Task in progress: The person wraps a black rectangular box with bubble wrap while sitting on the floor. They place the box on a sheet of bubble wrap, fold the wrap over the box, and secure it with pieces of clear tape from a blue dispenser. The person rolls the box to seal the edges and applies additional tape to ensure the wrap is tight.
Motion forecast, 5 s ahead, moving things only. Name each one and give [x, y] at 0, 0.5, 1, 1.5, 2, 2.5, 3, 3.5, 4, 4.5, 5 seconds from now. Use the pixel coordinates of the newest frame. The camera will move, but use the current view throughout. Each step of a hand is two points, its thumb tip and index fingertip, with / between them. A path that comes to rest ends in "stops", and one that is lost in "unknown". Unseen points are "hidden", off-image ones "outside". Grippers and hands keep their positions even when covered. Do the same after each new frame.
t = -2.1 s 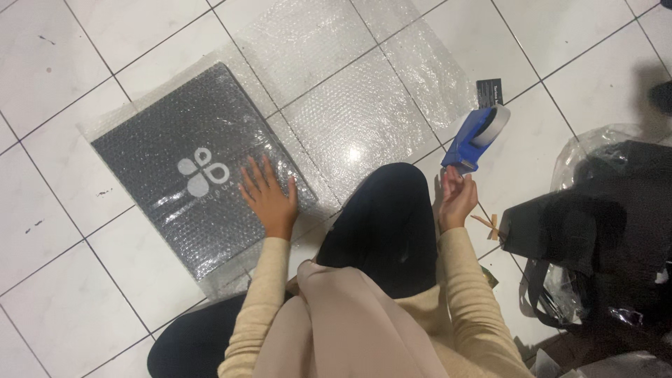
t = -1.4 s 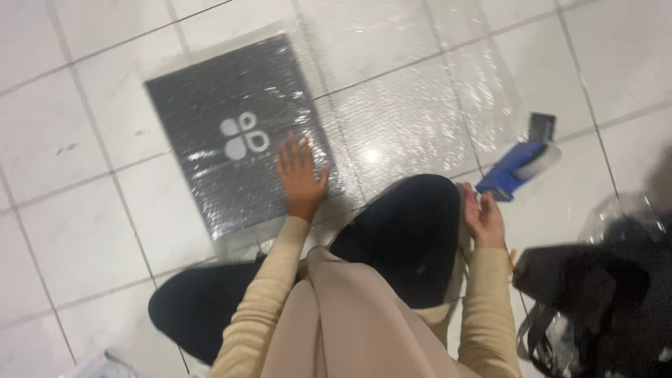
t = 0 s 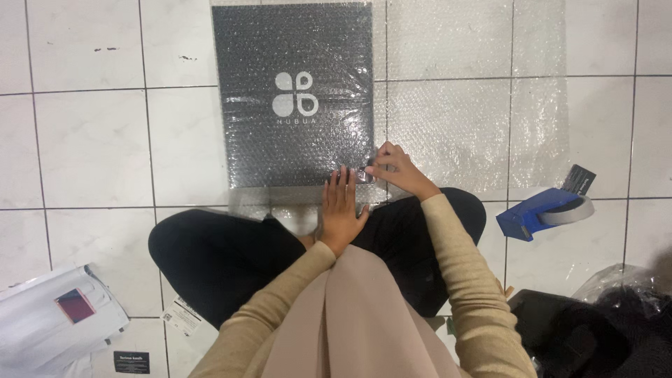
piece of clear tape: hidden hidden hidden hidden hidden hidden [519, 218] [511, 214] [463, 180] [382, 123] [375, 128]
left hand: [367, 205]/[352, 171] [366, 204]/[361, 171] [370, 203]/[373, 178] [362, 190]/[376, 165] [371, 191]/[377, 168] [378, 196]/[399, 171] [380, 191]/[401, 169] [384, 200]/[399, 173] [388, 205]/[397, 175] [356, 131]/[376, 129] [369, 124]/[373, 126]
right hand: [367, 174]/[374, 175] [375, 174]/[378, 175] [379, 174]/[382, 175] [384, 170]/[381, 163] [561, 230]/[552, 226] [555, 220]/[537, 217] [533, 232]/[524, 231] [526, 224]/[511, 216] [522, 196]/[519, 198] [404, 95]/[391, 122] [382, 116]/[376, 135]

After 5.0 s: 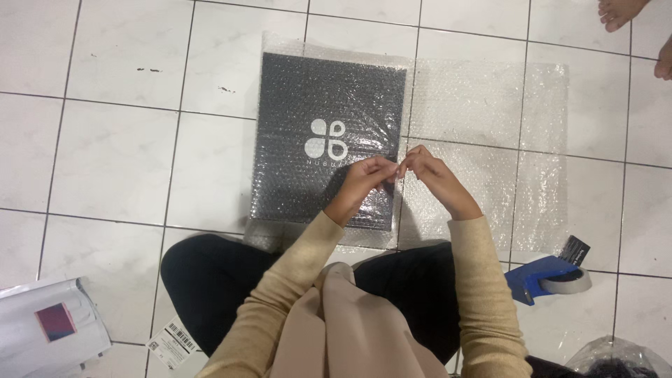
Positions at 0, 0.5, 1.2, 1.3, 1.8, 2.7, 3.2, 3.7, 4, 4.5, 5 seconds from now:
black box with white logo: [328, 141] [328, 141] [328, 141] [328, 141] [328, 141] [328, 141] [328, 141] [328, 141] [328, 141] [324, 149] [345, 147]
bubble wrap sheet: [410, 150] [410, 150] [410, 150] [410, 150] [410, 150] [410, 150] [410, 150] [410, 150] [410, 150] [431, 156] [382, 144]
piece of clear tape: [400, 171] [398, 173] [404, 78] [402, 76] [397, 80] [402, 83] [405, 89] hidden hidden hidden hidden
left hand: [394, 167]/[396, 169] [391, 169]/[390, 167] [400, 78]/[392, 71] [395, 80]/[380, 59] [403, 115]/[384, 78] [404, 113]/[393, 73] [401, 125]/[404, 93] [388, 113]/[395, 83] [391, 123]/[388, 79] [279, 160]/[242, 142] [310, 173]/[273, 161]
right hand: [411, 161]/[401, 177] [408, 173]/[407, 177] [410, 82]/[413, 81] [410, 77]/[413, 79] [401, 81]/[409, 84] [406, 88]/[406, 90] [407, 90]/[406, 89] [514, 128]/[526, 121] [550, 174]/[579, 185] [618, 133]/[624, 141] [471, 54]/[473, 38]

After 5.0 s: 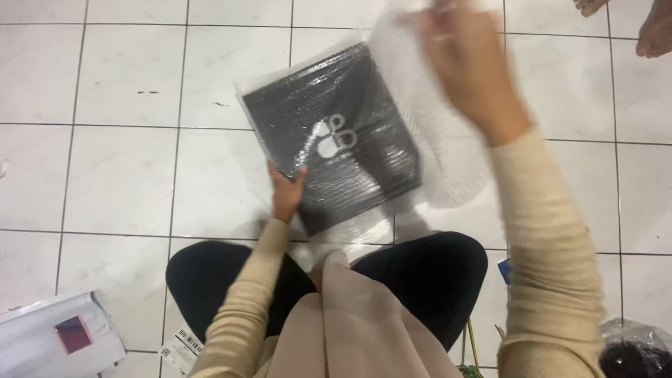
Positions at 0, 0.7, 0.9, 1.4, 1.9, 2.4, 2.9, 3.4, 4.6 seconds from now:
black box with white logo: [334, 139] [348, 121] [348, 121] [348, 121] [348, 121] [348, 121] [346, 128] [347, 121] [319, 175]
bubble wrap sheet: [368, 131] [361, 127] [356, 126] [355, 136] [351, 138] [352, 143] [355, 136] [355, 131] [349, 183]
left hand: [305, 169]/[269, 161] [249, 129]/[249, 152] [283, 43]/[268, 74] [257, 80]/[253, 88] [279, 217]/[293, 220] [282, 220]/[286, 221] [279, 214]/[283, 210] [278, 207]/[284, 200] [300, 259]/[287, 219]
right hand: [433, 29]/[433, 13] [364, 217]/[358, 215] [361, 220]/[358, 219] [359, 225]/[356, 220] [361, 228]/[358, 225] [408, 213]/[414, 214] [418, 198]/[413, 194] [422, 201]/[421, 196] [455, 192]/[457, 197]

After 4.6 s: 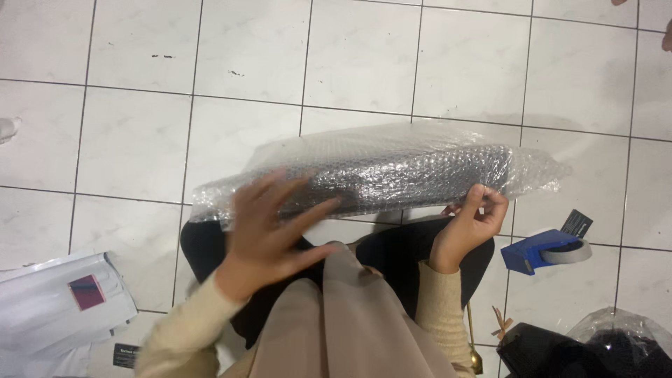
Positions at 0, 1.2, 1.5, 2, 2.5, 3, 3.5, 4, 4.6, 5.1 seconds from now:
black box with white logo: [373, 181] [504, 180] [511, 186] [516, 188] [510, 187] [468, 194] [309, 210] [268, 212] [270, 209] [281, 200]
bubble wrap sheet: [375, 176] [389, 168] [388, 173] [382, 177] [382, 175] [372, 184] [359, 191] [351, 197] [359, 194] [357, 188]
piece of clear tape: hidden hidden hidden [515, 256] [505, 246] [511, 240] [385, 218] [357, 204] [350, 219] [374, 237]
left hand: [318, 249]/[310, 210] [344, 219]/[365, 183] [347, 223]/[367, 186] [347, 228]/[368, 189] [349, 226]/[369, 185] [344, 225]/[373, 179] [342, 238]/[355, 177] [345, 247]/[345, 182] [335, 224]/[334, 213] [344, 248]/[349, 188]
right hand: [476, 189]/[477, 194] [566, 271]/[537, 261] [544, 258]/[526, 256] [531, 272]/[517, 267] [519, 256]/[506, 253] [525, 244]/[520, 242] [400, 228]/[391, 221] [374, 223]/[364, 207] [363, 241]/[354, 228] [388, 231]/[381, 234]

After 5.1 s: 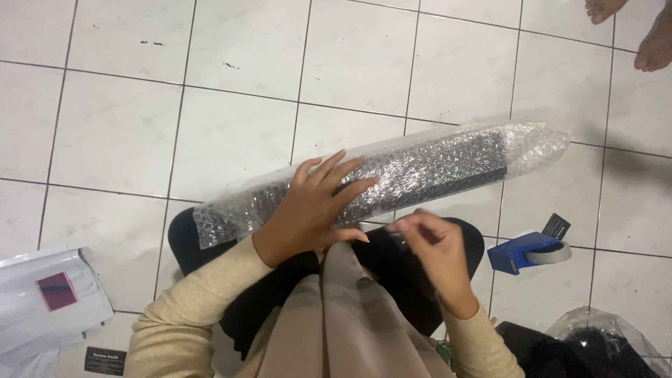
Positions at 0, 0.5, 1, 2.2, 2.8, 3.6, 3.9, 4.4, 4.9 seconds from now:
black box with white logo: [376, 182] [380, 184] [381, 181] [385, 179] [377, 159] [362, 165] [365, 167] [366, 168] [373, 163]
bubble wrap sheet: [380, 180] [384, 182] [384, 180] [388, 178] [377, 159] [363, 163] [367, 165] [370, 166] [376, 162]
piece of clear tape: [391, 229] [393, 208] [392, 203] [389, 208] hidden hidden hidden hidden hidden
left hand: [365, 239]/[374, 179] [367, 230]/[379, 175] [371, 223]/[393, 186] [367, 199]/[387, 170] [392, 187]/[381, 146] [382, 187]/[376, 146] [386, 189]/[380, 147] stops
right hand: [405, 223]/[397, 227] [399, 207]/[396, 205] [395, 205]/[392, 203] [392, 208]/[408, 215] [472, 212]/[479, 210] [541, 252]/[519, 246] [538, 250]/[518, 246] [522, 257]/[514, 254] [514, 264]/[505, 258]

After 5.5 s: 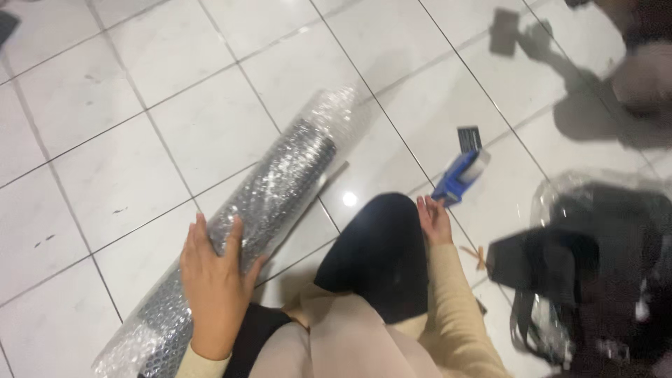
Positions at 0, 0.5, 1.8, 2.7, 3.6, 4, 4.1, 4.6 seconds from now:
black box with white logo: [239, 231] [233, 243] [232, 259] [230, 251] [233, 222] [242, 223] [247, 216] [273, 209]
bubble wrap sheet: [237, 231] [231, 244] [228, 261] [230, 251] [233, 222] [244, 223] [247, 216] [273, 209]
piece of clear tape: [425, 200] [431, 188] [325, 176] [330, 180] hidden hidden hidden hidden
left hand: [263, 256]/[235, 219] [247, 272]/[223, 221] [319, 212]/[311, 170] [312, 193]/[308, 160] [253, 254]/[233, 193] [223, 278]/[184, 227] [235, 274]/[193, 224] [267, 273]/[219, 228]
right hand: [445, 195]/[431, 197] [434, 181]/[433, 180] [324, 184]/[335, 167] [330, 183]/[348, 186] [469, 189]/[453, 192] [468, 184]/[455, 186] [469, 184]/[454, 187] [460, 198]/[456, 199]

